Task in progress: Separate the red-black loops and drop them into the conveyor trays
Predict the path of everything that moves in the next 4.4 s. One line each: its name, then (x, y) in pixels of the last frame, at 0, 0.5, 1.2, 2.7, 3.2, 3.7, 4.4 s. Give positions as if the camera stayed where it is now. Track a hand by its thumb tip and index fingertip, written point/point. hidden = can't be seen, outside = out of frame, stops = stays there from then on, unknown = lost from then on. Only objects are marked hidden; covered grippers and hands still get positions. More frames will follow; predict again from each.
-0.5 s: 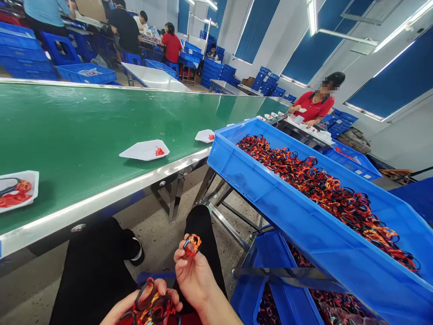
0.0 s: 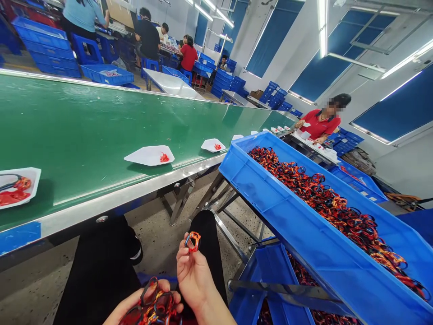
bunch of red-black loops: hidden (145, 309) outside hidden hidden (168, 309) (130, 320)
red-black loop: (193, 241) (148, 168) (107, 169) hidden hidden hidden hidden
red-black loop: hidden hidden (153, 288) (189, 237) outside hidden hidden
right hand: (188, 245)/(190, 240) (155, 164)/(148, 162) (159, 276)/(155, 279) (200, 236)/(196, 237) outside outside/(295, 311) (177, 289)/(173, 279)

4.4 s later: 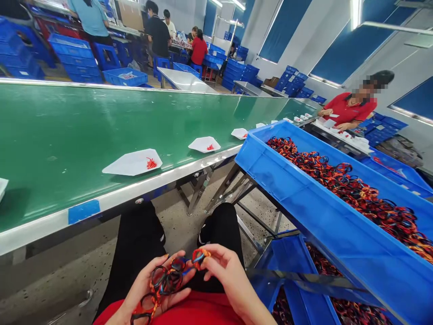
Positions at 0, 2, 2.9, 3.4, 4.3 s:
bunch of red-black loops: (164, 282) hidden (10, 304) (25, 304) outside
right hand: (202, 259)/(197, 252) (119, 237)/(116, 221) outside (58, 268)/(62, 278) (14, 312)/(24, 319)

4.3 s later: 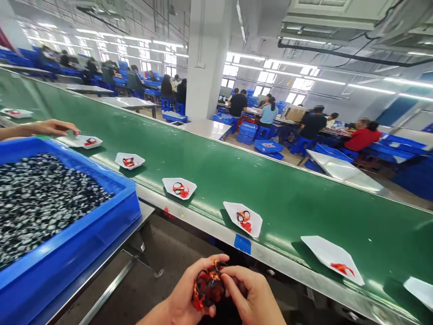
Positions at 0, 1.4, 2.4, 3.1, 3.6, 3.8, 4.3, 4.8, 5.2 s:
bunch of red-black loops: (208, 286) (225, 298) (228, 292) (231, 298) (235, 295) (237, 290) (243, 299) (249, 314) (247, 311)
red-black loop: hidden (258, 279) (256, 211) stops
red-black loop: hidden hidden (248, 272) (246, 275) (254, 268) (297, 235) (292, 228) stops
left hand: (214, 258)/(226, 257) (237, 278)/(239, 260) (239, 273)/(240, 265) (241, 279)/(241, 272) (244, 272)/(248, 270) (245, 266)/(246, 269) (246, 271)/(253, 283) (261, 292)/(258, 289) (259, 291)/(257, 286)
right hand: (223, 276)/(216, 282) (253, 297)/(247, 290) (263, 293)/(255, 279) (259, 301)/(263, 278) (273, 285)/(266, 277) (304, 251)/(300, 243) (250, 316)/(246, 309) (265, 319)/(259, 313) (267, 316)/(258, 305)

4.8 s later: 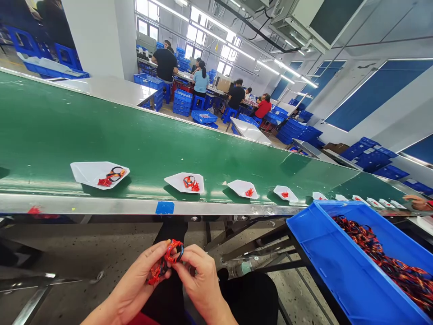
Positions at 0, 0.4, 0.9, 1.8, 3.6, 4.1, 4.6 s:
red-black loop: (174, 251) (175, 248) (222, 188) (181, 174) (181, 174) (181, 174) hidden
red-black loop: hidden hidden (164, 256) (187, 252) (258, 186) stops
left hand: (169, 247)/(171, 244) (171, 246)/(173, 242) (166, 239)/(172, 237) (177, 248)/(185, 243) (230, 227)/(231, 213) (224, 181)/(219, 181) (248, 205)/(251, 203)
right hand: (176, 263)/(171, 262) (179, 260)/(172, 256) (221, 200)/(219, 197) (196, 248)/(190, 257) unknown

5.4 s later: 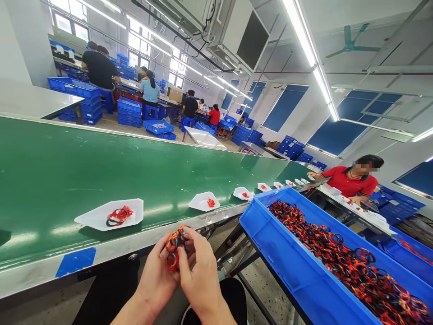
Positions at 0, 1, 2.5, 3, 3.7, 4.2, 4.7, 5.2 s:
bunch of red-black loops: (175, 247) (145, 289) (138, 290) (136, 291) (139, 307) (148, 313) (149, 304) (149, 297)
red-black loop: hidden (186, 256) (138, 217) stops
red-black loop: hidden hidden (145, 270) (174, 235) (175, 209) stops
red-black loop: hidden hidden hidden hidden (151, 288) (173, 276) (188, 243) (206, 198)
left hand: (176, 236)/(183, 234) (156, 262)/(160, 261) (144, 256)/(155, 254) (141, 254)/(154, 249) (154, 263)/(168, 264) (167, 268)/(178, 276) (166, 263)/(173, 267) (161, 259)/(165, 263)
right hand: (182, 252)/(182, 230) (182, 255)/(180, 250) (157, 281)/(161, 280) (180, 241)/(180, 241) (161, 294)/(160, 295) (185, 267)/(182, 280) (194, 242)/(190, 251) (187, 249)/(184, 236)

